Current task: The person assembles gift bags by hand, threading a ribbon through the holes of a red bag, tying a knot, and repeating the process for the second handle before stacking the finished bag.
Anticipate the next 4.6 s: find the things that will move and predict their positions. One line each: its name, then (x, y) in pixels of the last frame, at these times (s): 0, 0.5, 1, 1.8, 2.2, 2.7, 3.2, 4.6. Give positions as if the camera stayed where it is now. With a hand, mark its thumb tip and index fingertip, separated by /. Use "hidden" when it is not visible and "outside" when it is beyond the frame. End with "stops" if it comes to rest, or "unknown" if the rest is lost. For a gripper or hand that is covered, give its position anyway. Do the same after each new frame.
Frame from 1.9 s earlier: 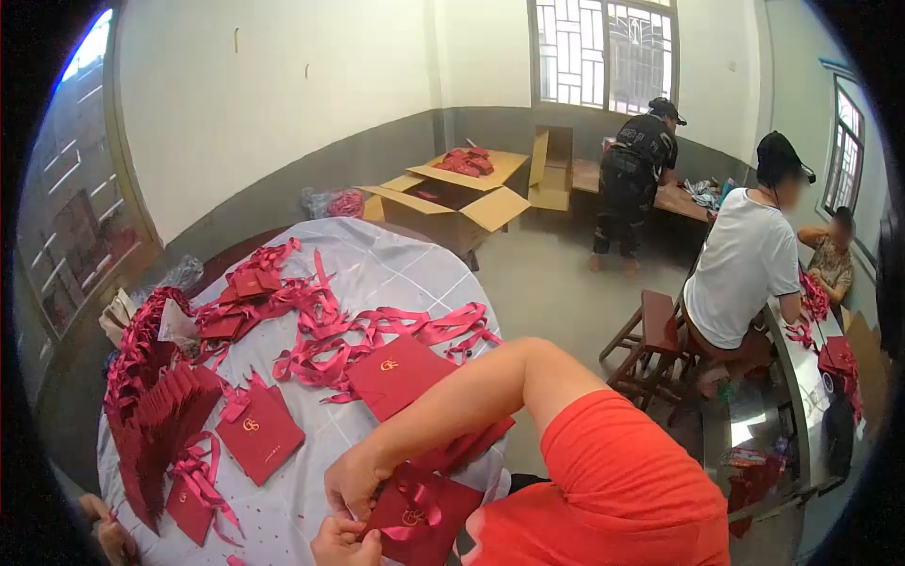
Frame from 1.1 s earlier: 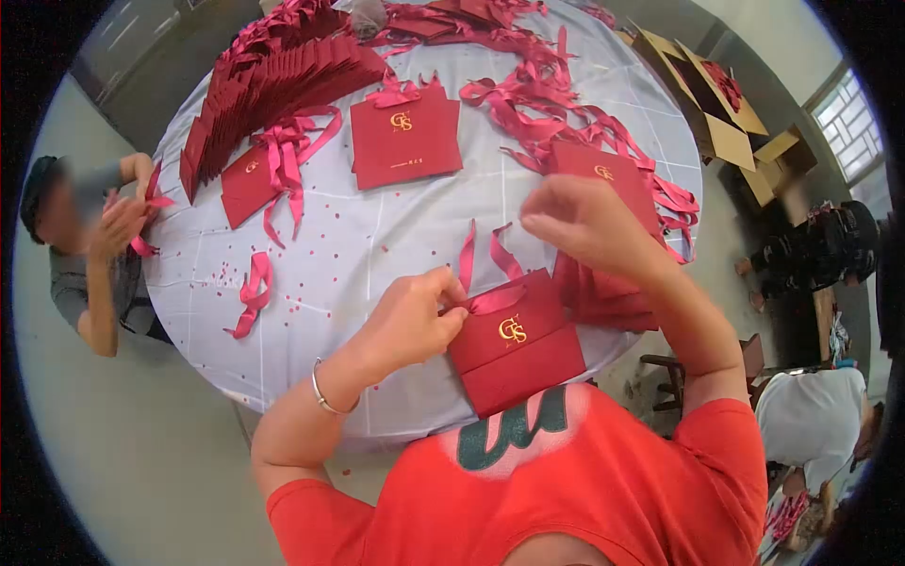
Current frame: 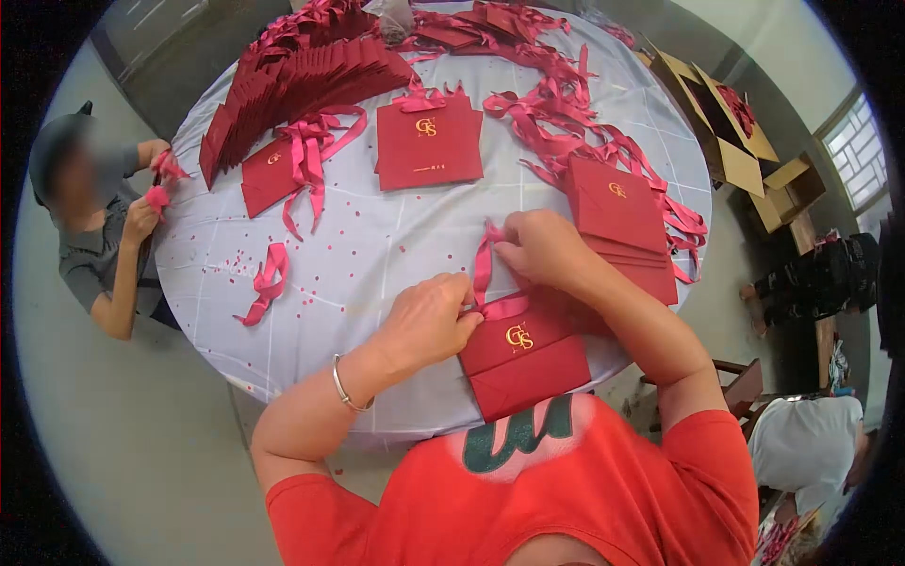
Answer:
red paper gift bag with gold logo: (523, 352) (523, 351) (522, 352) (524, 350) (527, 351) (526, 350) (519, 350) (489, 294)
pink satin ribbon: (498, 300) (500, 302) (502, 301) (494, 287) (497, 290) (497, 281) (505, 290) (431, 225)
left hand: (475, 316)/(463, 301) (474, 318)/(463, 304) (475, 318)/(464, 307) (477, 329)/(465, 323) (478, 327)/(468, 320) (479, 326)/(468, 317) (475, 320)/(461, 321) (392, 232)/(394, 245)
right hand: (497, 250)/(512, 239) (512, 236)/(510, 216) (528, 296)/(536, 284) (469, 287)/(484, 281) (473, 296)/(487, 288) (474, 282)/(487, 281) (560, 278)/(569, 258) (518, 351)/(492, 330)

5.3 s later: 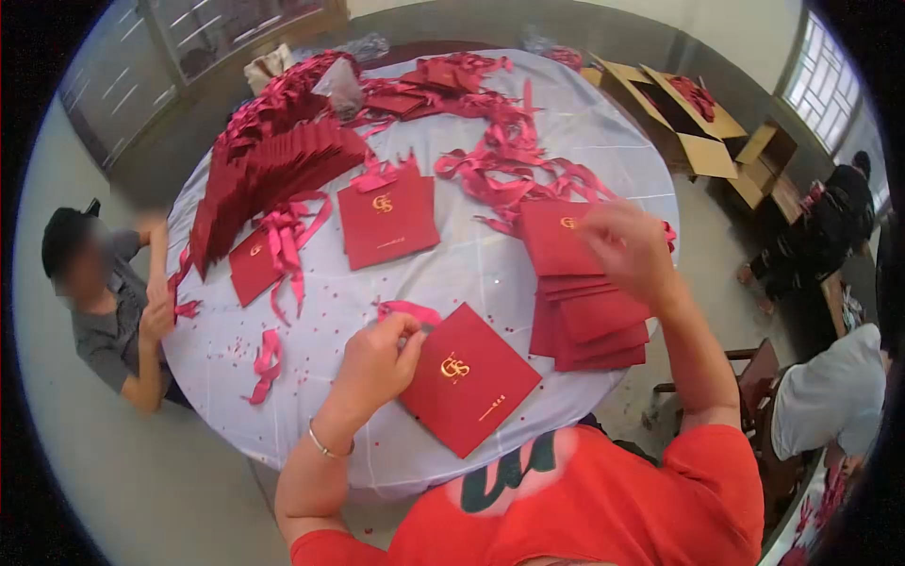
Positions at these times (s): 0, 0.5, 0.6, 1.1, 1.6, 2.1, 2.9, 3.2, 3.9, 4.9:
red paper gift bag with gold logo: (464, 379) (465, 379) (464, 379) (472, 395) (468, 388) (468, 388) (476, 412) (473, 397) (480, 394) (460, 410)
pink satin ribbon: hidden (534, 171) (534, 166) (439, 277) (462, 345) (508, 294) (575, 298) (579, 295) (567, 283) (551, 284)
left hand: (419, 336)/(413, 329) (424, 335)/(422, 331) (423, 333)/(419, 329) (432, 336)/(459, 352) (368, 302)/(382, 313) (390, 315)/(396, 316) (450, 375)/(477, 365) (451, 366)/(456, 337) (461, 374)/(465, 340) (428, 366)/(440, 366)
right hand: (586, 239)/(585, 227) (562, 171)/(573, 167) (562, 159)/(569, 155) (439, 342)/(440, 328) (540, 390)/(541, 381) (627, 276)/(621, 261) (446, 382)/(436, 367) (464, 346)/(463, 335) (465, 343)/(465, 332) (476, 336)/(472, 329)

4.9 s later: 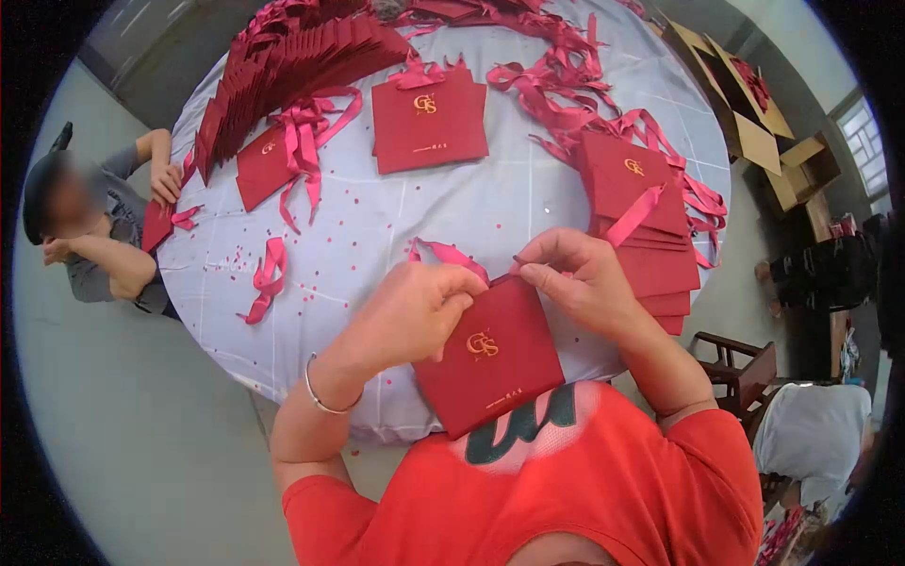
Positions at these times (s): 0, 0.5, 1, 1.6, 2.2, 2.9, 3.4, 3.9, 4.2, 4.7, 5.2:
left hand: (465, 300)/(479, 301) (472, 305)/(483, 305) (476, 313)/(486, 311) (484, 315)/(487, 311) (481, 305)/(486, 305) (493, 319)/(494, 312) (485, 311)/(486, 305) (478, 306)/(487, 301) (480, 306)/(489, 301) (484, 302)/(489, 302) (479, 302)/(487, 294)
right hand: (526, 271)/(522, 262) (514, 272)/(510, 262) (507, 290)/(503, 281) (505, 291)/(502, 280) (503, 277)/(500, 272) (498, 288)/(493, 281) (536, 253)/(532, 242) (522, 274)/(519, 268) (517, 277)/(516, 268) (532, 268)/(531, 255) (522, 306)/(520, 297)

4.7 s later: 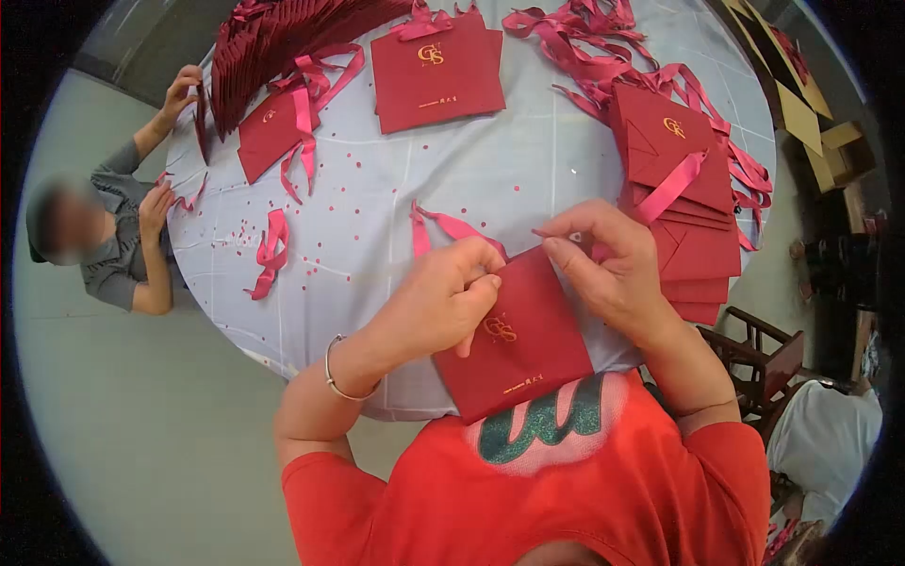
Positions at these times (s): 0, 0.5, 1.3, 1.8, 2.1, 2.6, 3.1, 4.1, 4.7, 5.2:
red paper gift bag with gold logo: (511, 340) (511, 337) (506, 343) (506, 347) (508, 344) (509, 343) (509, 343) (508, 354) (517, 359) (517, 356)
pink satin ribbon: (653, 205) (646, 208) (637, 231) (645, 225) (653, 217) (649, 218) (643, 222) (662, 215) (592, 269) (569, 276)
left hand: (495, 281)/(501, 280) (490, 280)/(500, 271) (490, 279)/(500, 275) (497, 288)/(502, 277) (504, 290)/(508, 281) (498, 290)/(513, 275) (495, 294)/(509, 284) (498, 298)/(497, 288) (509, 313)/(492, 294) (508, 309)/(499, 289)
right hand: (551, 245)/(550, 230) (539, 288)/(536, 280) (526, 306)/(528, 298) (535, 290)/(538, 278) (556, 272)/(557, 259) (548, 284)/(558, 273) (536, 298)/(546, 285) (527, 292)/(527, 273) (513, 291)/(500, 286) (466, 189)/(467, 169)

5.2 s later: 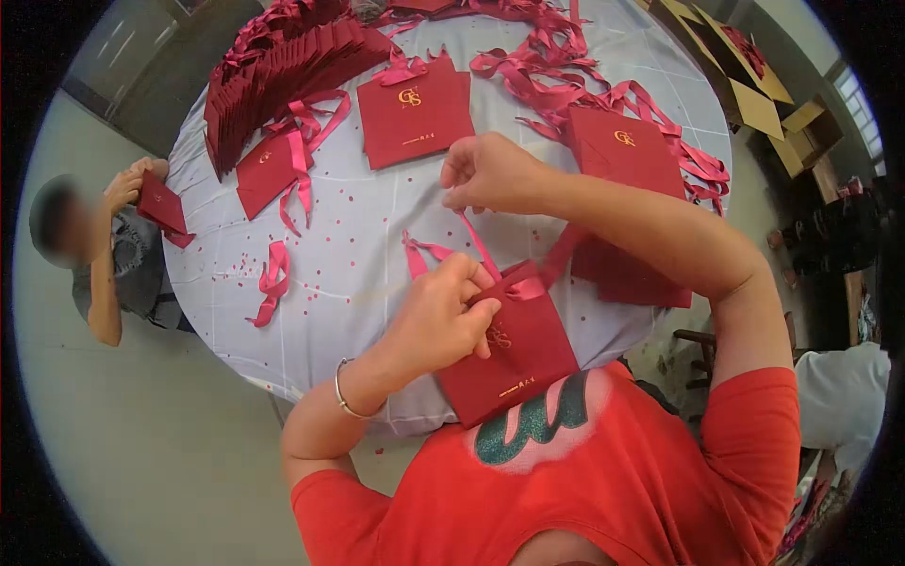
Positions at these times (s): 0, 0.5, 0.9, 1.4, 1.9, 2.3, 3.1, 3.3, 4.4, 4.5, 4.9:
pink satin ribbon: (544, 276) (524, 279) (528, 275) (533, 279) (528, 283) (522, 281) (551, 266) (551, 267) (493, 289) (492, 272) (480, 275)
left hand: (493, 306)/(484, 289) (483, 306)/(479, 280) (491, 313)/(484, 274) (489, 315)/(487, 283) (491, 308)/(480, 290) (495, 292)/(482, 285) (493, 288)/(478, 287) (490, 291)/(475, 290) (462, 294)/(473, 276) (463, 291)/(469, 268) (460, 292)/(468, 277)
right hand: (448, 209)/(448, 193) (550, 305)/(548, 271) (484, 229)/(497, 220) (442, 223)/(457, 219) (455, 238)/(487, 225) (539, 304)/(543, 262) (660, 229)/(665, 216) (644, 229)/(658, 215) (505, 290)/(488, 250) (506, 286)/(493, 261) (498, 287)/(491, 277)

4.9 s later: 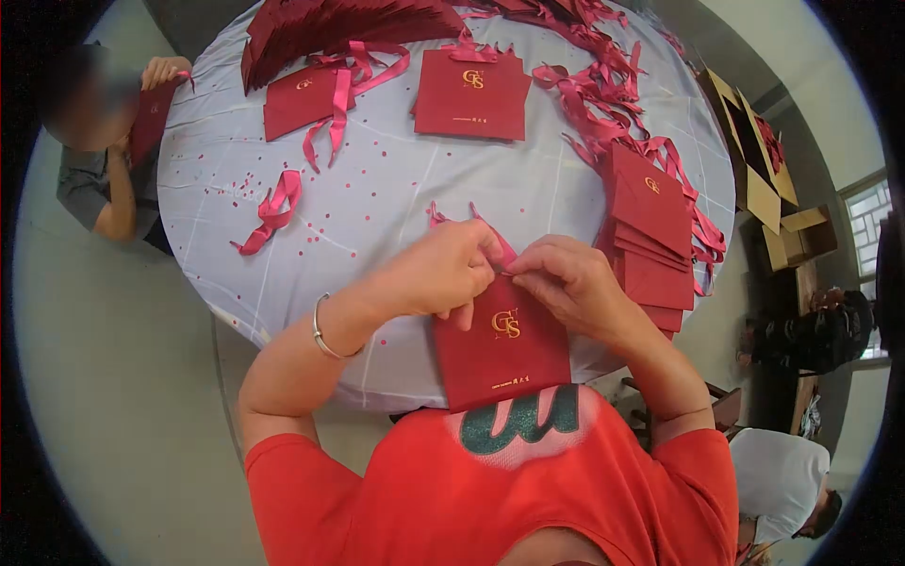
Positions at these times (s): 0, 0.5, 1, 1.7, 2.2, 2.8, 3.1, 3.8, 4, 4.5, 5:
red paper gift bag with gold logo: (503, 337) (510, 331) (512, 331) (509, 331) (513, 335) (514, 331) (514, 330) (514, 337) (516, 333) (535, 335) (544, 336)
pink satin ribbon: (509, 263) (521, 254) (514, 254) (515, 251) (512, 256) (525, 257) (526, 260) (510, 249) (505, 245) (556, 318) (534, 326)
left hand: (483, 275)/(491, 263) (461, 288)/(476, 288) (478, 293)/(487, 290) (478, 291)/(485, 284) (489, 298)/(494, 295) (499, 287)/(486, 287) (485, 279)/(488, 279) (482, 277)/(488, 280) (476, 278)/(483, 284) (497, 304)/(494, 285) (500, 311)/(495, 293)
right hand: (522, 280)/(520, 268) (536, 273)/(536, 262) (529, 271)/(531, 261) (520, 287)/(518, 259) (520, 287)/(518, 271) (530, 286)/(536, 276) (526, 294)/(529, 283) (504, 290)/(506, 278) (500, 284)/(513, 269) (513, 289)/(486, 280) (492, 237)/(495, 215)

